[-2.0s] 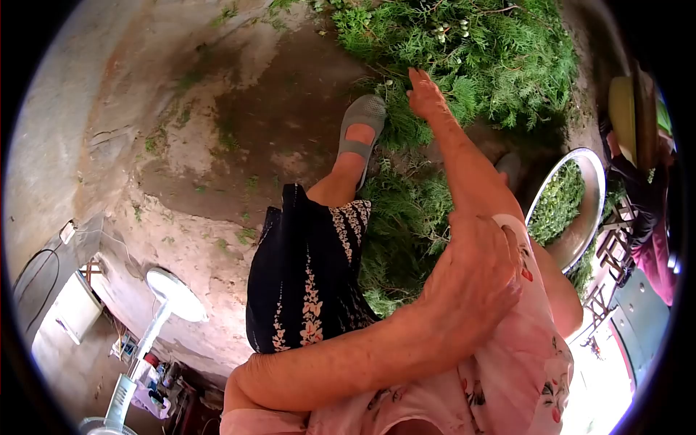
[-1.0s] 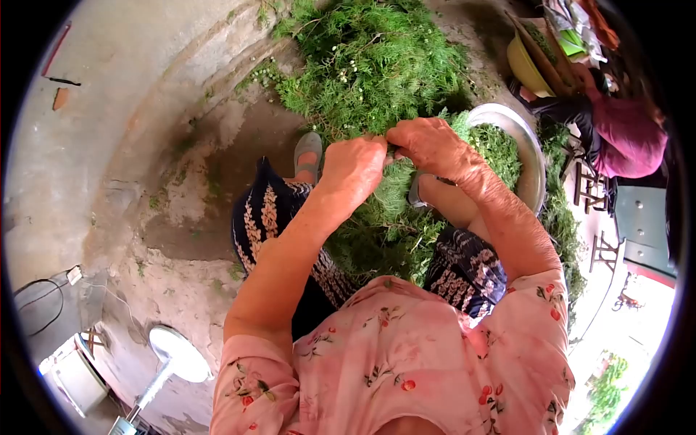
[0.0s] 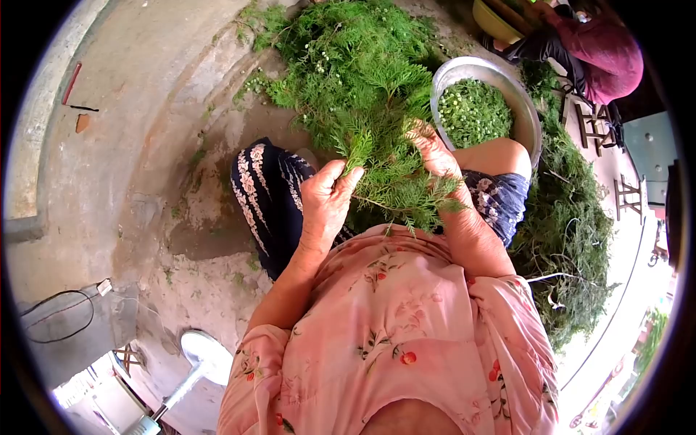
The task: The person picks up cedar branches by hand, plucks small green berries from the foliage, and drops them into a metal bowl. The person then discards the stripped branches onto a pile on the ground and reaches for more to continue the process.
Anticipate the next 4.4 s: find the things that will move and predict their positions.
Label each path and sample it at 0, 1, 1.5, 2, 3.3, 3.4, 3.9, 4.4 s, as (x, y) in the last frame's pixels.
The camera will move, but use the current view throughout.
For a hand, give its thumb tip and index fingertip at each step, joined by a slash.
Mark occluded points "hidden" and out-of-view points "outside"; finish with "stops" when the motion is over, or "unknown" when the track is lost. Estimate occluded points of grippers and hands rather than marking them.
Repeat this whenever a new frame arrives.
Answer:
leafy green cedar branch: (386, 154) (408, 164) (384, 150) (352, 134) (352, 137) (348, 138) (338, 137) (351, 129)
left hand: (362, 172)/(352, 171) (380, 183)/(369, 182) (360, 168)/(355, 174) (355, 166)/(364, 166) (347, 147)/(333, 164) (343, 148)/(331, 164) (331, 145)/(318, 159) (352, 150)/(336, 162)
right hand: (405, 117)/(399, 126) (432, 112)/(432, 110) (501, 104)/(495, 99) (448, 123)/(442, 121) (360, 188)/(362, 188) (362, 193)/(366, 198) (396, 210)/(394, 212) (354, 182)/(360, 172)

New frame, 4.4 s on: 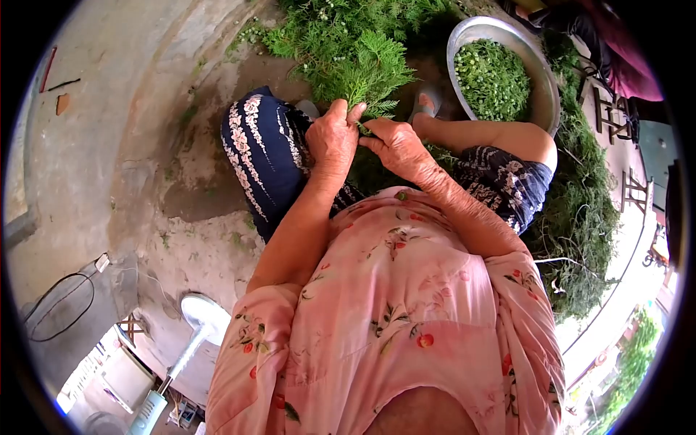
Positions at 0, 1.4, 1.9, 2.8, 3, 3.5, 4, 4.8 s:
leafy green cedar branch: (362, 82) (367, 87) (410, 99) (400, 111) (404, 107) (393, 90) (448, 76) hidden
left hand: (362, 106)/(343, 118) (355, 104)/(347, 111) (377, 126)/(368, 124) (355, 115)/(354, 109) (360, 111)/(357, 112) (376, 119)/(386, 129) (398, 180)/(391, 167) (391, 196)/(381, 181)
right hand: (364, 142)/(371, 131) (558, 86)/(572, 76) (466, 94)/(467, 77) (455, 111)/(458, 115) (478, 97)/(469, 108) (390, 125)/(389, 119) (423, 120)/(431, 110) (377, 162)/(379, 148)

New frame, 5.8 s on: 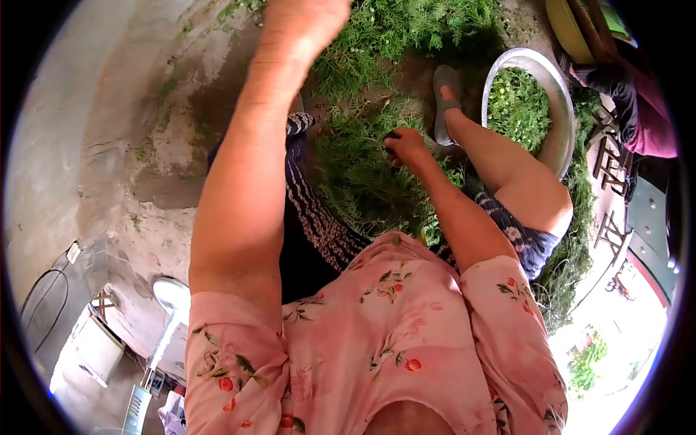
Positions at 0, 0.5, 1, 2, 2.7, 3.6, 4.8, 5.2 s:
forked cedar branch with brown stem: hidden hidden hidden hidden hidden (346, 78) (358, 50) outside
right hand: (386, 141)/(387, 142) (386, 102)/(398, 103) (399, 72)/(403, 74) (418, 63)/(426, 59) (474, 58)/(482, 52) (359, 96)/(364, 88) (374, 70)/(378, 59) outside

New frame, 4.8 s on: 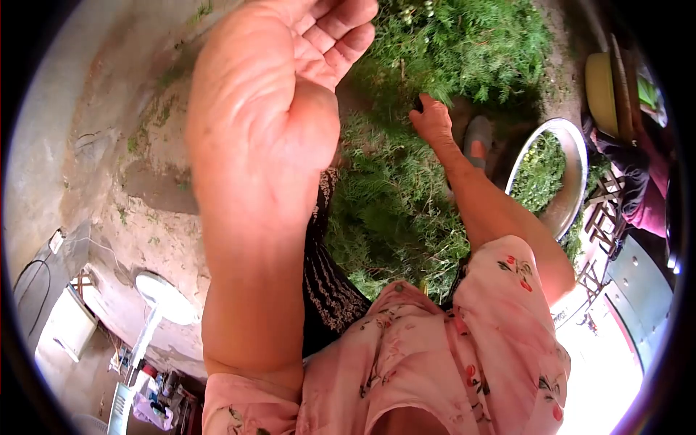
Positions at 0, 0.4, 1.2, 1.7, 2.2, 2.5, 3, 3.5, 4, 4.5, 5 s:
forked cedar branch with brown stem: (400, 85) (488, 14) outside (540, 23) (571, 17) outside outside outside outside (579, 21) outside
left hand: outside (459, 45)/(453, 46) (494, 33)/(456, 6) (538, 61)/(500, 13) (600, 85)/(572, 76) (563, 49)/(544, 31) (565, 61)/(546, 35) (571, 82)/(562, 51) (587, 89)/(576, 67) (576, 107)/(568, 76) (617, 103)/(579, 55)
right hand: (412, 112)/(419, 100) (487, 59)/(494, 66) (594, 126)/(603, 106) (576, 102)/(568, 85) (591, 96)/(597, 104) (585, 103)/(573, 99) (575, 101)/(597, 73) (594, 78)/(591, 64) (596, 82)/(591, 71) (603, 88)/(578, 80) (559, 89)/(574, 77)

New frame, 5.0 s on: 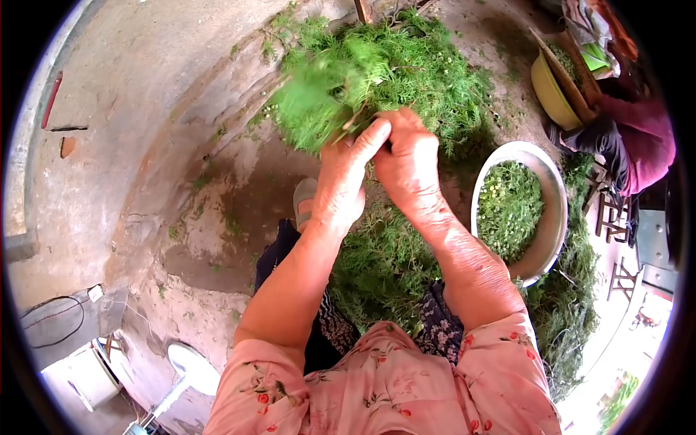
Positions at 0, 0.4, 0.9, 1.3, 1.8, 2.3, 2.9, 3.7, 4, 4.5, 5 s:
forked cedar branch with brown stem: (328, 96) (338, 108) (348, 109) (367, 117) (378, 127) (351, 126) (359, 124) (382, 140) (382, 141) (380, 198) hidden
left hand: (376, 121)/(374, 109) (354, 111)/(351, 103) (353, 112)/(356, 112) (357, 117)/(366, 117) (385, 130)/(389, 130) (342, 114)/(356, 115) (362, 124)/(373, 120) (372, 123)/(373, 128) (345, 116)/(344, 120) (288, 110)/(298, 107) (284, 125)/(294, 122)
right hand: (377, 135)/(379, 122) (387, 105)/(389, 102) (387, 106)/(389, 104) (411, 110)/(412, 98) (423, 121)/(411, 94) (530, 146)/(529, 136) (513, 129)/(508, 123) (422, 129)/(440, 132) (429, 136)/(437, 137) (393, 210)/(394, 199) (407, 231)/(404, 222)

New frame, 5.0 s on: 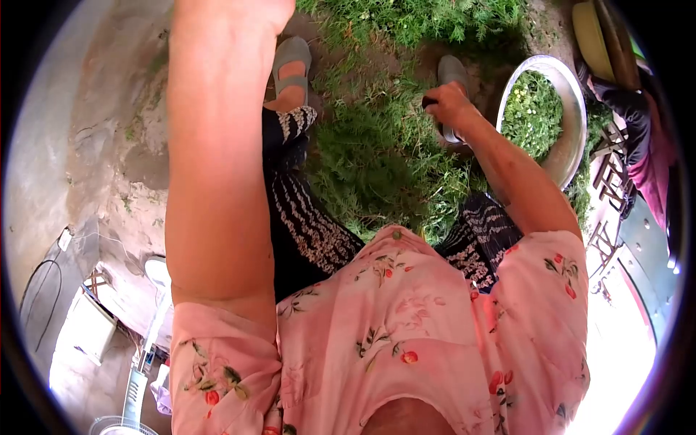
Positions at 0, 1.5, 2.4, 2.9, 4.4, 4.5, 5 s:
cedar branch with pale berry clusters: hidden outside outside (575, 329) (479, 304) (487, 310) (480, 334)
left hand: outside outside outside (463, 198)/(418, 238) (447, 253)/(433, 262) (455, 259)/(443, 266) (457, 275)/(426, 276)
right hand: (425, 111)/(422, 100) outside outside (470, 259)/(462, 227) (593, 226)/(606, 220) (591, 234)/(603, 228) (428, 306)/(451, 269)

